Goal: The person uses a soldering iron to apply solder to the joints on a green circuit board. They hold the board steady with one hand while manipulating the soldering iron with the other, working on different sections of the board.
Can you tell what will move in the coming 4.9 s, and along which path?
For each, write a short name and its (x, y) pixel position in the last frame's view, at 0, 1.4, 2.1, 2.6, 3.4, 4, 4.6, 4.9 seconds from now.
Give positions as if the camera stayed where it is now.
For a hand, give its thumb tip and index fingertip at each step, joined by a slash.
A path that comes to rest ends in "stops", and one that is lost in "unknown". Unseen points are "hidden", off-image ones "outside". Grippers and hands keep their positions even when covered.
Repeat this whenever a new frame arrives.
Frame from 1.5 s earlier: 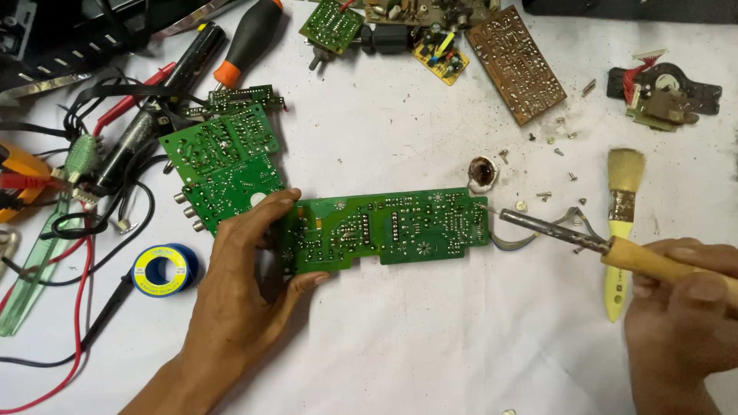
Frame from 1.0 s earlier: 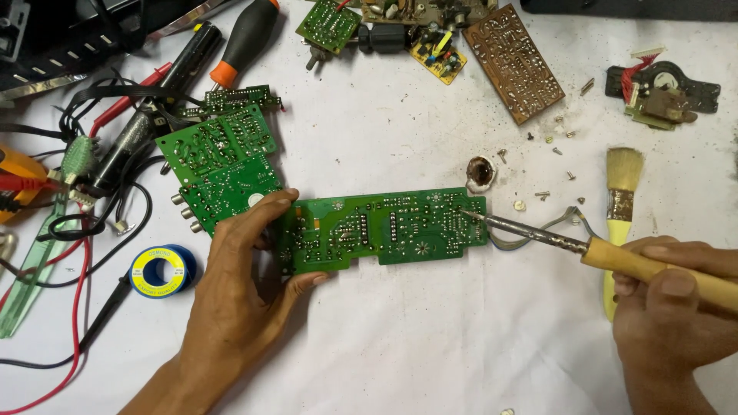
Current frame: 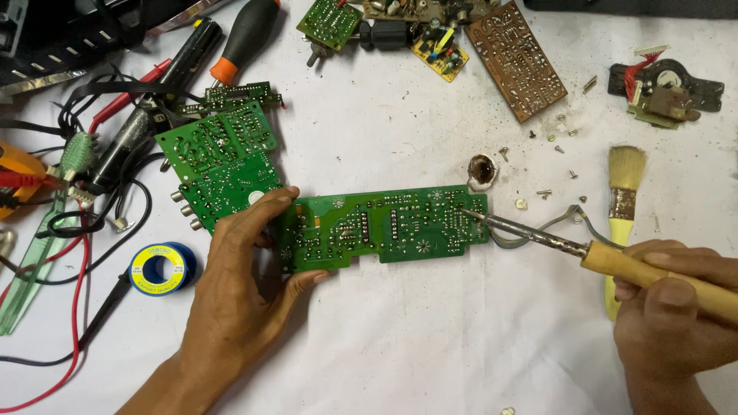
right hand: (673, 278)/(659, 270) (669, 290)/(656, 272) (678, 297)/(663, 271) (664, 289)/(655, 268) (665, 307)/(658, 278) (662, 298)/(656, 275) (669, 296)/(658, 271) (654, 292)/(653, 265)

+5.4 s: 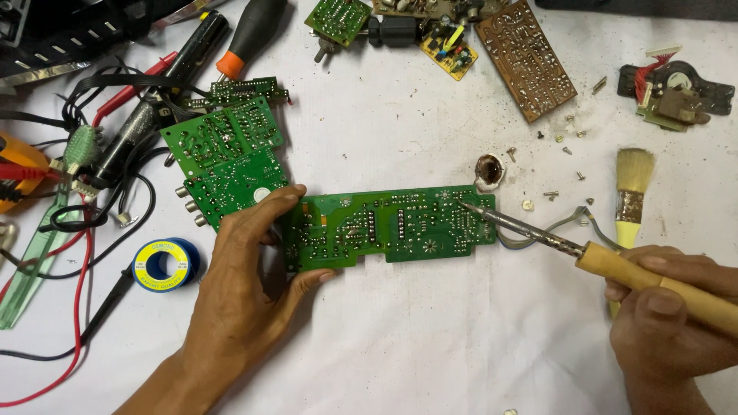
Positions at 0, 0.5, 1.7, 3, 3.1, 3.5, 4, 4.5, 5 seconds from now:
soldering iron with yellow wooden handle: (588, 256) (598, 257) (592, 256) (595, 256) (595, 256) (596, 252) (604, 242) (611, 246) (600, 248)
right hand: (661, 297)/(657, 269) (677, 299)/(668, 271) (667, 301)/(662, 272) (671, 305)/(660, 273) (673, 301)/(662, 274) (675, 292)/(659, 269) (687, 269)/(662, 247) (700, 284)/(673, 251) (684, 286)/(664, 257)

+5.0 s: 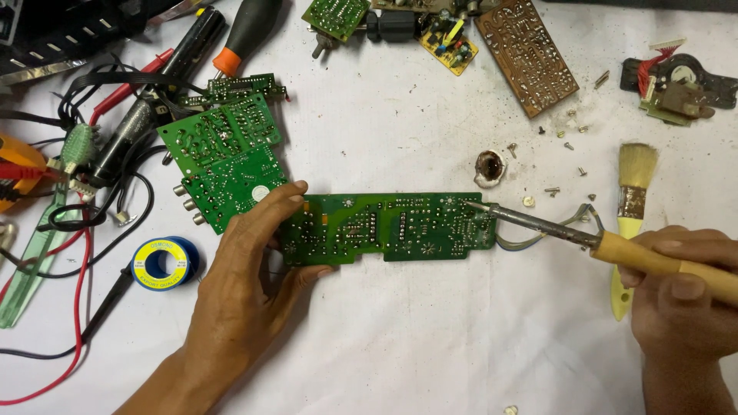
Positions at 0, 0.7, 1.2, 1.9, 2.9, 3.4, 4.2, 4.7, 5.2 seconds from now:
soldering iron with yellow wooden handle: (602, 246) (618, 245) (608, 245) (603, 248) (609, 248) (633, 247) (628, 252) stops
right hand: (687, 284)/(667, 254) (721, 286)/(686, 251) (699, 284)/(671, 254) (687, 292)/(666, 260) (699, 300)/(673, 259) (735, 275)/(699, 256) (732, 284)/(694, 264) outside/(699, 270) (736, 284)/(697, 273)

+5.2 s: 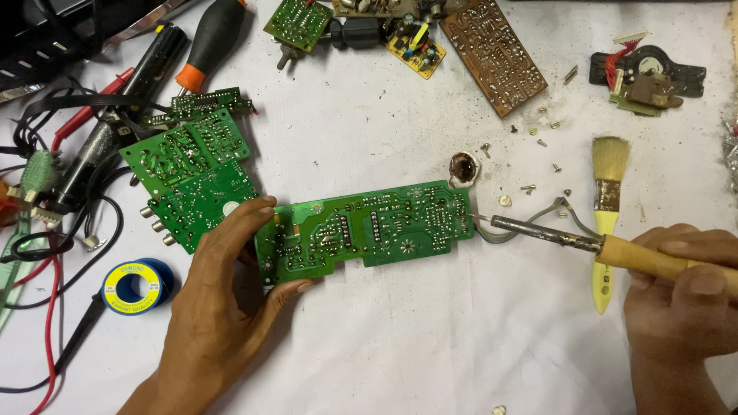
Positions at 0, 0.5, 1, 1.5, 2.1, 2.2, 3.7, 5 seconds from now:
soldering iron with yellow wooden handle: (605, 249) (605, 250) (617, 252) (612, 249) (626, 249) (624, 250) (620, 255) (617, 258)
right hand: (708, 272)/(673, 262) (701, 262)/(673, 264) (688, 240)/(662, 273) (713, 251)/(671, 249) (713, 250)/(682, 248) (697, 245)/(675, 249) (718, 256)/(680, 257) (719, 262)/(678, 260)

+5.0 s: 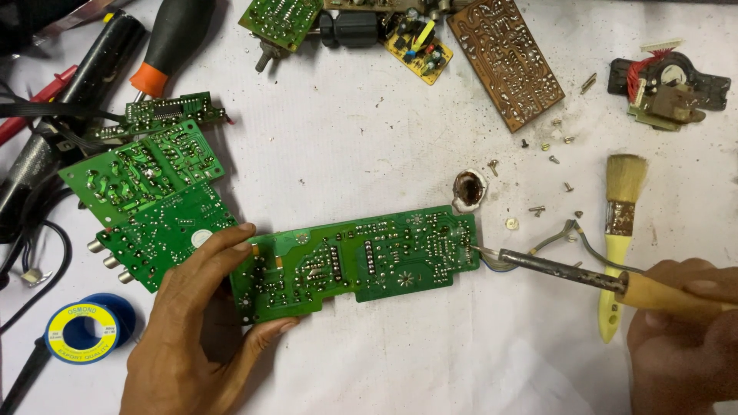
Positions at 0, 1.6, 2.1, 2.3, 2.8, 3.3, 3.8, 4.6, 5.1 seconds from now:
soldering iron with yellow wooden handle: (627, 287) (646, 294) (611, 308) (633, 293) (688, 258) (699, 236) (675, 234) (671, 252) (689, 286)
long green circuit board with grey cable: (357, 262) (355, 259) (358, 265) (366, 261) (364, 266) (383, 245) (413, 216) (415, 206) (415, 206)
left hand: (292, 323)/(249, 246) (302, 335)/(243, 254) (317, 350)/(260, 271) (306, 327)/(257, 258) (260, 316)/(284, 248) (265, 178)/(344, 147) (394, 109)/(455, 116) outside outside/(443, 406)
right hand: outside/(694, 293) (727, 297)/(737, 290) (677, 328)/(634, 351) unknown

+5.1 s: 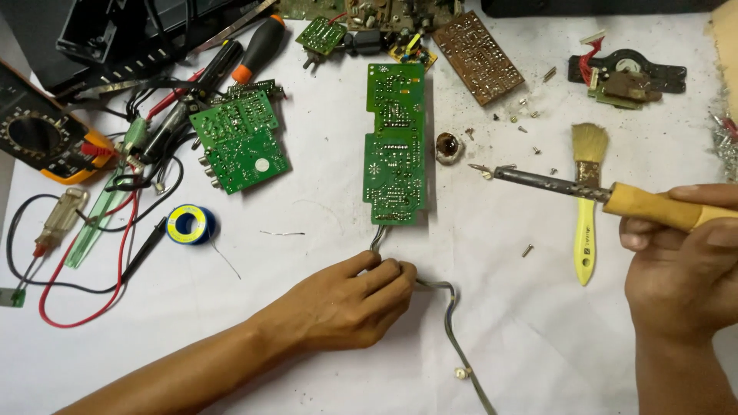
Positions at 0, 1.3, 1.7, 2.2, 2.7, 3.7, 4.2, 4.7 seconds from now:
soldering iron with yellow wooden handle: (613, 198) hidden (571, 190) (560, 247) (513, 238) hidden hidden hidden
long green circuit board with grey cable: (395, 144) (389, 144) (388, 142) (397, 138) (393, 136) (394, 156) (393, 176) (397, 159)
left hand: (410, 293)/(407, 281) (356, 293)/(359, 288) (339, 274)/(344, 265) (347, 269)/(351, 262) (343, 264)/(348, 260) (345, 275)/(349, 265) (350, 273)/(351, 268) (353, 284)/(353, 273)

